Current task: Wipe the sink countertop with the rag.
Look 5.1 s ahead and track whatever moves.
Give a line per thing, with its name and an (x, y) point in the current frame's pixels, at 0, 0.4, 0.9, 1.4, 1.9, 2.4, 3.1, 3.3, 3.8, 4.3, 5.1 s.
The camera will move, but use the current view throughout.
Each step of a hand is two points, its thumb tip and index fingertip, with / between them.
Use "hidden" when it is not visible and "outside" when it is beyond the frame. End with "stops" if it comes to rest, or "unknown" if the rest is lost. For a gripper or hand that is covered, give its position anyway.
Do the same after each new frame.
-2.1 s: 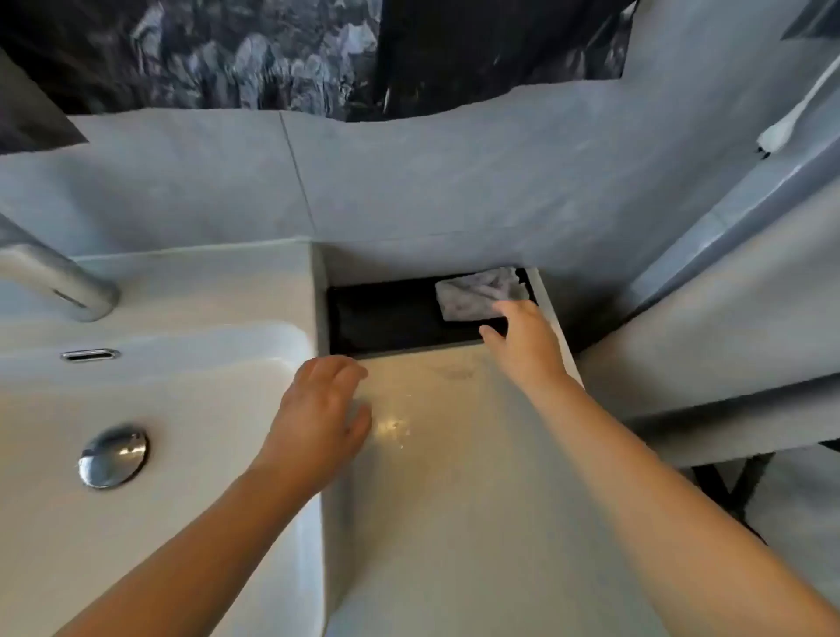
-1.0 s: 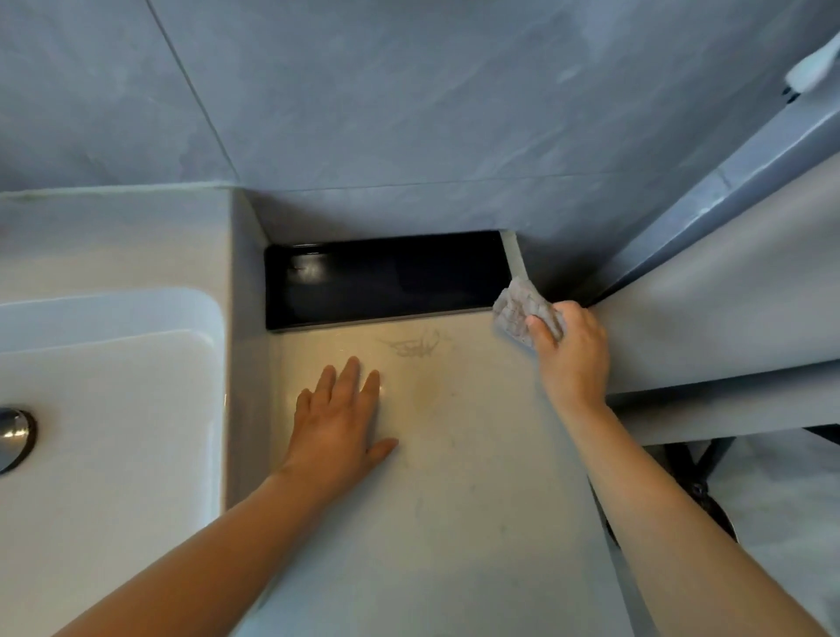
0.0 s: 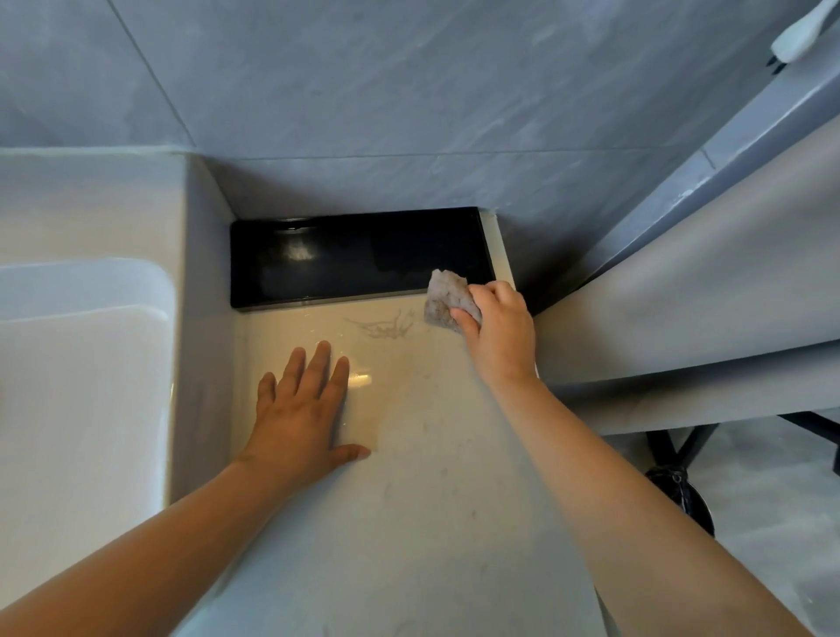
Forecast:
small gray rag: (450, 299) (419, 408) (388, 320) (393, 460) (354, 317) (367, 436) (323, 441) (312, 402) (294, 454) (244, 342) (245, 332)
left hand: (370, 441)/(343, 351) (367, 441)/(332, 356) (349, 462)/(290, 393) (346, 472)/(291, 399) (343, 505)/(290, 455) (339, 494)/(276, 429) (317, 549)/(278, 512) (321, 559)/(278, 521) (320, 557)/(278, 519) (312, 562)/(279, 523) outside/(237, 602)
right hand: (455, 311)/(467, 296) (425, 413)/(436, 407) (393, 337)/(408, 321) (404, 468)/(418, 461) (362, 325)/(371, 296) (375, 437)/(374, 426) (336, 454)/(329, 428) (324, 407)/(321, 388) (305, 462)/(294, 441) (256, 358)/(270, 350) (250, 350)/(259, 334)

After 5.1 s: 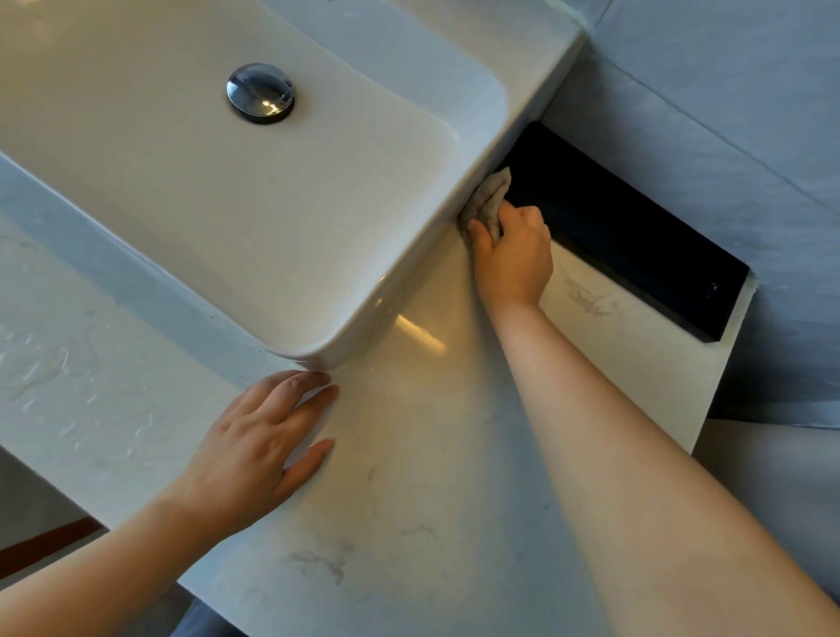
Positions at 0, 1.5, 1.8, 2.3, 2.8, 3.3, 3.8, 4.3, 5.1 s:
small gray rag: (486, 205) (428, 297) (366, 379) (457, 329) (510, 369) (447, 452) (538, 390) (598, 446) (626, 469)
left hand: (329, 439)/(329, 390) (291, 479)/(299, 409) (286, 480)/(298, 409) (293, 485)/(298, 413) (324, 508)/(331, 432) (338, 500)/(339, 428) (338, 507)/(337, 429) (365, 547)/(376, 462) (374, 560)/(383, 460)
right hand: (476, 223)/(487, 217) (425, 319)/(436, 306) (356, 400)/(370, 390) (447, 348)/(464, 336) (503, 375)/(518, 370) (435, 469)/(455, 450) (527, 408)/(546, 399) (592, 454)/(610, 441) (618, 486)/(635, 472)

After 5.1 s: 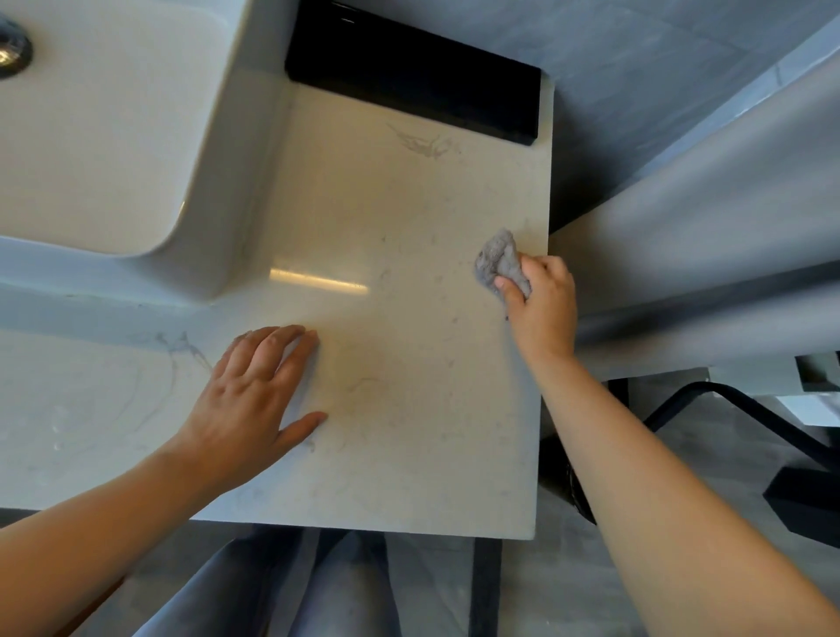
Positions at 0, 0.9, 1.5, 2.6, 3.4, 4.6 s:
small gray rag: (501, 264) (503, 340) (519, 368) (511, 365) (475, 358) (401, 340)
left hand: (327, 411)/(304, 345) (360, 430)/(346, 366) (373, 451)/(365, 383) (369, 482)/(370, 424) (314, 519)/(313, 453) (252, 532)/(256, 468)
right hand: (499, 278)/(510, 264) (503, 359)/(516, 346) (514, 381)/(528, 365) (506, 381)/(524, 361) (468, 378)/(480, 363) (398, 356)/(412, 349)

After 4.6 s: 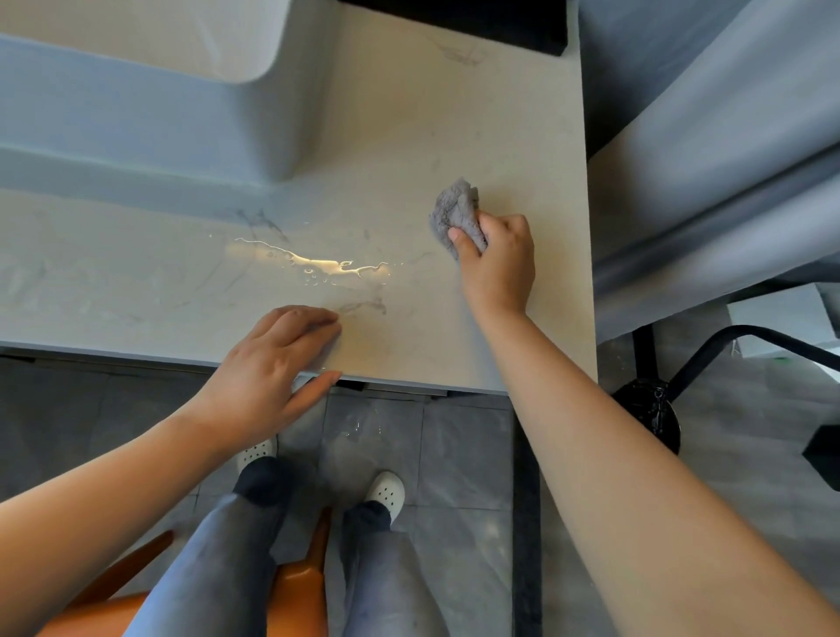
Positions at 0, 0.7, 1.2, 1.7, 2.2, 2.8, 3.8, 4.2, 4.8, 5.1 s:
small gray rag: (458, 218) (377, 341) (388, 228) (335, 323) (342, 203) (304, 267) (261, 317) (269, 189) (227, 350) (222, 256)
left hand: (339, 373)/(334, 328) (274, 364)/(261, 324) (269, 368)/(263, 324) (226, 358)/(220, 326) (217, 351)/(198, 311) (211, 355)/(200, 313) (196, 353)/(196, 312) (197, 353)/(196, 315) (126, 342)/(113, 305) (131, 354)/(121, 315)
right hand: (456, 232)/(467, 230) (373, 352)/(381, 341) (387, 246)/(404, 235) (332, 336)/(340, 330) (343, 220)/(357, 214) (304, 283)/(313, 260) (265, 332)/(265, 316) (272, 204)/(281, 186) (228, 361)/(234, 329) (227, 270)/(237, 258)

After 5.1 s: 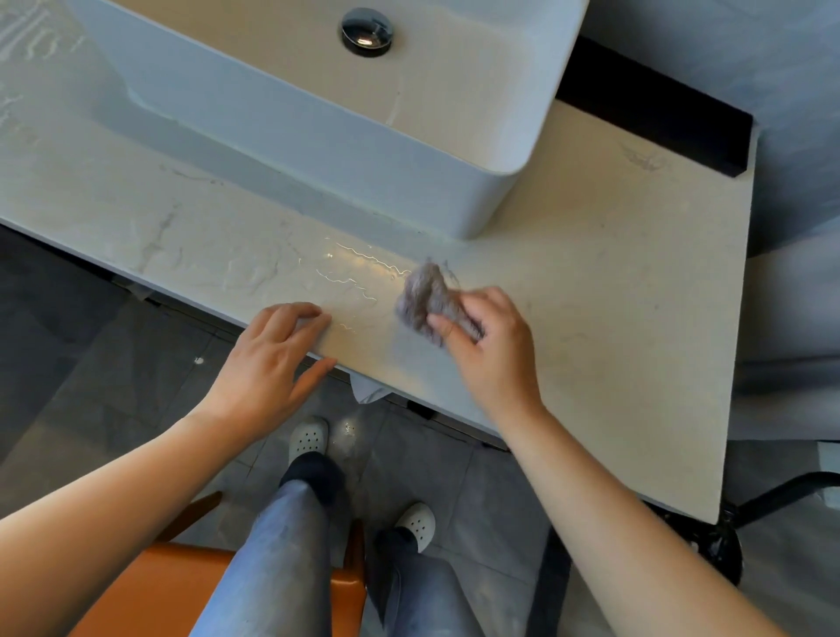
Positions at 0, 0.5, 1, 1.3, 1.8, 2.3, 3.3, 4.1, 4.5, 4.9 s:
small gray rag: (432, 303) (406, 248) (356, 369) (388, 245) (342, 277) (324, 296) (246, 327) (257, 250) (242, 211) (261, 181)
left hand: (333, 361)/(322, 322) (318, 354)/(318, 326) (281, 332)/(267, 296) (274, 327)/(269, 296) (262, 322)/(267, 298) (224, 300)/(226, 279) (189, 281)/(197, 249) (144, 287)/(132, 248) (126, 281)/(133, 249) (121, 284)/(130, 252)
right hand: (434, 316)/(440, 306) (409, 263)/(418, 244) (360, 380)/(364, 355) (388, 259)/(397, 242) (345, 295)/(356, 264) (326, 309)/(331, 300) (250, 337)/(254, 317) (263, 269)/(270, 235) (245, 224)/(254, 199) (264, 197)/(279, 179)

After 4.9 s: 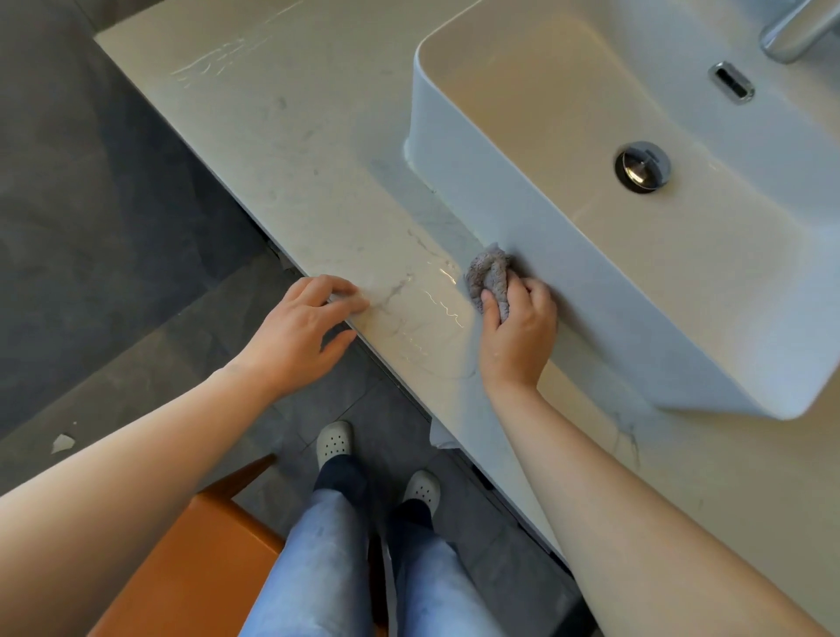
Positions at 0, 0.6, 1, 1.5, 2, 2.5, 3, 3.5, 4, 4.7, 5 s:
small gray rag: (491, 278) (393, 350) (478, 252) (422, 271) (390, 333) (428, 237) (352, 305) (410, 273) (418, 248) (439, 270) (429, 252)
left hand: (346, 335)/(362, 307) (320, 301)/(327, 263) (322, 306)/(326, 264) (318, 302)/(328, 265) (306, 272)/(312, 248) (292, 262)/(281, 211) (284, 255)/(282, 209) (289, 254)/(284, 205) stops
right hand: (489, 296)/(506, 281) (394, 368)/(409, 338) (472, 263)/(499, 237) (421, 285)/(437, 265) (387, 313)/(394, 299) (415, 246)/(444, 230) (342, 292)/(349, 280) (406, 273)/(445, 238) (415, 266)/(425, 248) (396, 291)/(428, 245) (418, 237)/(424, 211)

